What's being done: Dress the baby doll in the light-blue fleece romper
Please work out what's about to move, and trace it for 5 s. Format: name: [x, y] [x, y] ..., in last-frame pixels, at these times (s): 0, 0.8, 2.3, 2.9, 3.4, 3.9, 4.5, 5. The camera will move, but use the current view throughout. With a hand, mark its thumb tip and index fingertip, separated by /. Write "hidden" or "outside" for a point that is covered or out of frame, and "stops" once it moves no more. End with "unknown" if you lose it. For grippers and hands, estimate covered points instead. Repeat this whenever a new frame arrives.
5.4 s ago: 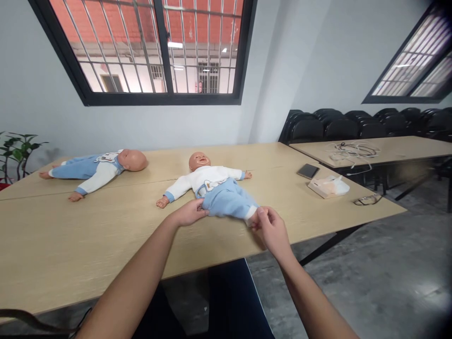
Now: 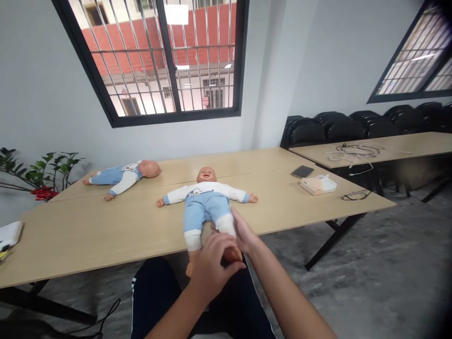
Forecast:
baby doll in white top: [206, 200] [205, 197] [199, 190] [203, 197] [201, 190] [203, 191] stops
light-blue fleece romper: [207, 209] [205, 204] [202, 198] [202, 206] [207, 201] [207, 204] stops
left hand: [240, 260]/[234, 244] [199, 233]/[189, 219] [183, 197]/[183, 196] [184, 192]/[184, 190] [178, 188]/[178, 185] [177, 187]/[176, 186] [180, 187]/[182, 187] [187, 192]/[187, 183]
right hand: [227, 206]/[217, 213] [210, 212]/[217, 204] [211, 199]/[212, 204] [178, 189]/[175, 190] [192, 175]/[181, 171] [192, 183]/[185, 186] [184, 177]/[186, 180] [187, 174]/[192, 179]

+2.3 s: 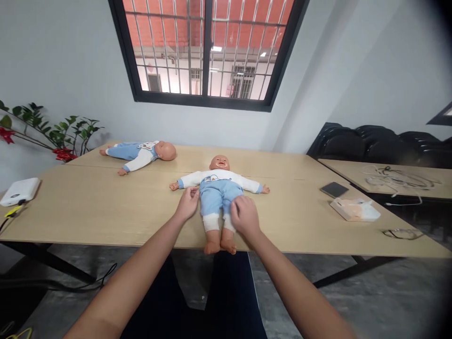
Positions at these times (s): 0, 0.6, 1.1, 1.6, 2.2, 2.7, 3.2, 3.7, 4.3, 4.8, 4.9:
baby doll in white top: [220, 188] [219, 194] [220, 187] [222, 190] [222, 190] [223, 190] [228, 193] [227, 190] [230, 191] [230, 195] [230, 195]
light-blue fleece romper: [220, 197] [218, 207] [226, 204] [225, 207] [224, 209] [226, 209] [231, 212] [232, 214] stops
left hand: [200, 191]/[199, 190] [200, 185]/[201, 182] [195, 179]/[195, 177] [194, 178]/[194, 177] [198, 180]/[200, 180] [204, 187]/[206, 177] [206, 192]/[211, 181] [212, 191]/[213, 183] [203, 184]/[202, 176] [192, 171]/[192, 170] [191, 171]/[191, 171]
right hand: [231, 202]/[231, 207] [194, 180]/[190, 181] [213, 169]/[201, 162] [211, 177]/[203, 179] [205, 169]/[206, 174] [208, 167]/[212, 173] [211, 171]/[217, 176] [199, 181]/[204, 178] [217, 168]/[220, 167] [214, 173]/[221, 174] [218, 176]/[225, 177]

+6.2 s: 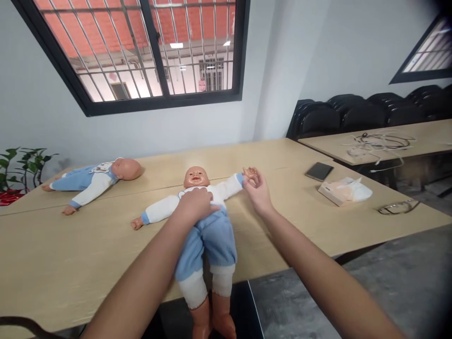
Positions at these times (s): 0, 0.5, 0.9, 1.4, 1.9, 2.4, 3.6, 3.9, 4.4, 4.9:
light-blue fleece romper: [208, 240] [204, 245] [202, 255] [201, 246] [202, 250] [201, 247] stops
left hand: [219, 205]/[212, 201] [210, 213]/[206, 205] [208, 217]/[203, 217] [212, 196]/[217, 195] [209, 202]/[214, 196] [200, 202]/[207, 203] [208, 192]/[214, 192] [208, 187]/[211, 187] [207, 198]/[217, 196] [216, 207]/[219, 199]
right hand: [243, 179]/[252, 167] [231, 178]/[236, 169] [233, 177]/[236, 170] [234, 176]/[239, 170] [221, 187]/[222, 172] [223, 186]/[226, 170] [218, 196]/[211, 184] [215, 199]/[208, 200] [219, 190]/[217, 193] [221, 191]/[215, 189]

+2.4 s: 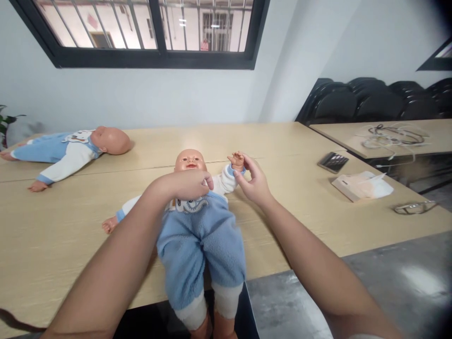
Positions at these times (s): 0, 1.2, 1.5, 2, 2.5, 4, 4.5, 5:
baby doll in white top: [196, 211] [198, 211] [200, 209] [199, 211] [199, 211] [211, 205] [211, 206] [220, 220]
light-blue fleece romper: [201, 237] [201, 237] [203, 236] [201, 237] [202, 237] [213, 232] hidden hidden
left hand: [205, 190]/[212, 190] [217, 178]/[223, 179] [216, 172]/[220, 172] [212, 184]/[225, 183] [223, 197]/[227, 186] [221, 153]/[220, 148] [216, 148]/[213, 147] [256, 195]/[262, 184]
right hand: [234, 171]/[238, 152] [226, 183]/[220, 167] [225, 188]/[215, 188] [230, 176]/[226, 179] [231, 177]/[223, 175] [232, 172]/[227, 178] unknown

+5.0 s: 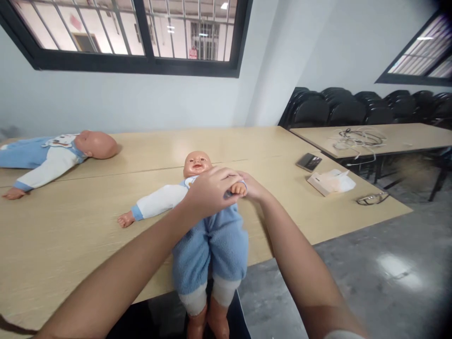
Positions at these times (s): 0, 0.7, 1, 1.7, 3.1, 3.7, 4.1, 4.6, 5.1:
baby doll in white top: [206, 217] [205, 206] [202, 211] [194, 182] [192, 186] [193, 186] [191, 187] [193, 185] [195, 185]
light-blue fleece romper: hidden [209, 238] [202, 236] [194, 198] [194, 202] [194, 204] [190, 211] [191, 213] [194, 210]
left hand: [238, 192]/[243, 182] [182, 277]/[179, 273] [188, 294]/[186, 284] [182, 225]/[179, 220] [174, 241]/[179, 238] [184, 226]/[186, 225] [182, 248]/[182, 248] [171, 244]/[177, 235] [172, 248]/[178, 241]

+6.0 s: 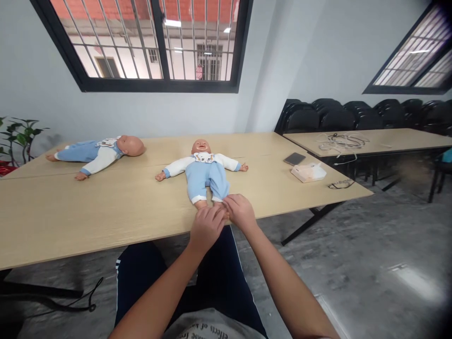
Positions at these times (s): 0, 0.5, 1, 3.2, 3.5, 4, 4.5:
light-blue fleece romper: [206, 177] [205, 178] [205, 178] [196, 170] [207, 179] stops
right hand: [225, 201]/[221, 200] [227, 207]/[226, 204] [228, 201]/[225, 200] [208, 174]/[201, 174] [221, 163]/[222, 168] [223, 161]/[222, 162] [233, 158]/[234, 163]

